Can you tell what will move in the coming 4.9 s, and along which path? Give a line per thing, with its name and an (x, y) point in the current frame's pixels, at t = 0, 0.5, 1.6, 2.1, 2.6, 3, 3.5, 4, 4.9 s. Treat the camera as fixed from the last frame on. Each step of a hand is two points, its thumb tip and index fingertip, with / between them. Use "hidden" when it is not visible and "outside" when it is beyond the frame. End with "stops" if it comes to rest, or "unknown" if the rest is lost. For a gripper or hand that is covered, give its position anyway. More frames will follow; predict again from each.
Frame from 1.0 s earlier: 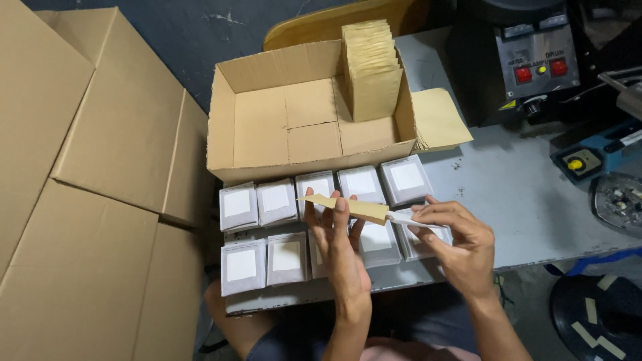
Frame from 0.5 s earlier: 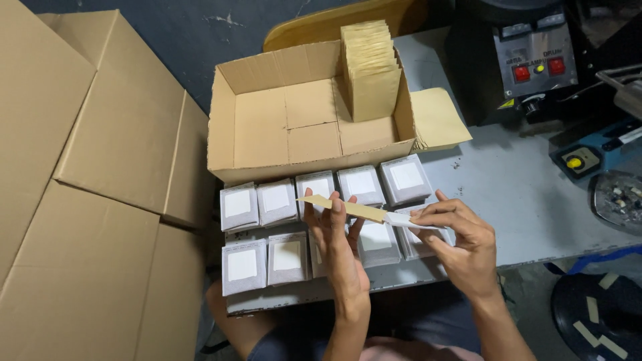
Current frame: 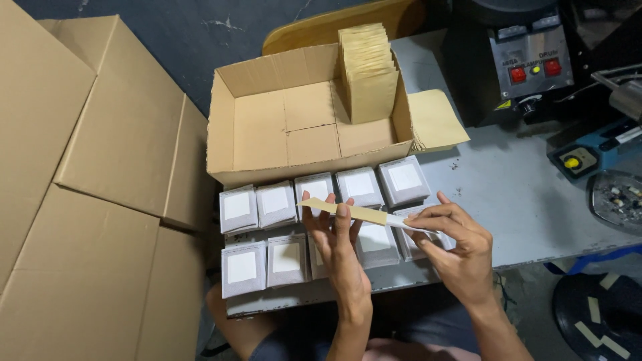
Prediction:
brown paper pouch: (346, 211) (356, 216) (368, 220) (372, 221) (401, 218) (409, 211) (410, 230) (364, 228) (404, 214)
left hand: (340, 209)/(306, 194) (353, 214)/(319, 199) (365, 217)/(332, 202) (363, 217)/(337, 203) (350, 219)/(360, 213) (375, 228)/(370, 220) (387, 230)/(364, 194) (327, 211)/(347, 230) (386, 228)/(381, 222)
right hand: (416, 235)/(409, 221) (397, 236)/(408, 228) (399, 240)/(397, 228) (406, 236)/(409, 227) (425, 221)/(433, 203) (440, 205)/(437, 167) (416, 216)/(397, 225) (390, 247)/(421, 261) (427, 200)/(413, 199)

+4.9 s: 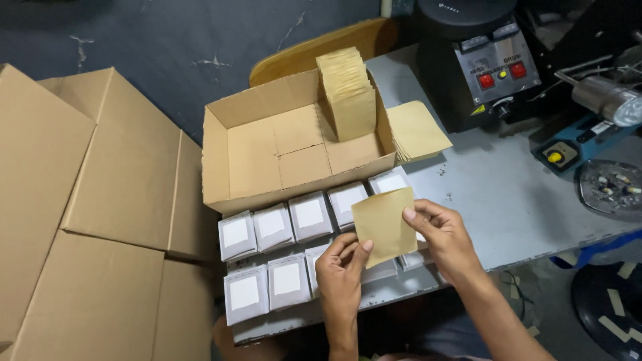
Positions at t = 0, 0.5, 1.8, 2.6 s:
brown paper pouch: (385, 227) (374, 165) (351, 120) (353, 117)
left hand: (371, 242)/(368, 236) (340, 176)/(344, 168) (338, 129)/(327, 114) (334, 141)/(323, 123)
right hand: (407, 211)/(395, 211) (392, 166)/(404, 157) (375, 108)/(376, 105) (417, 134)/(422, 116)

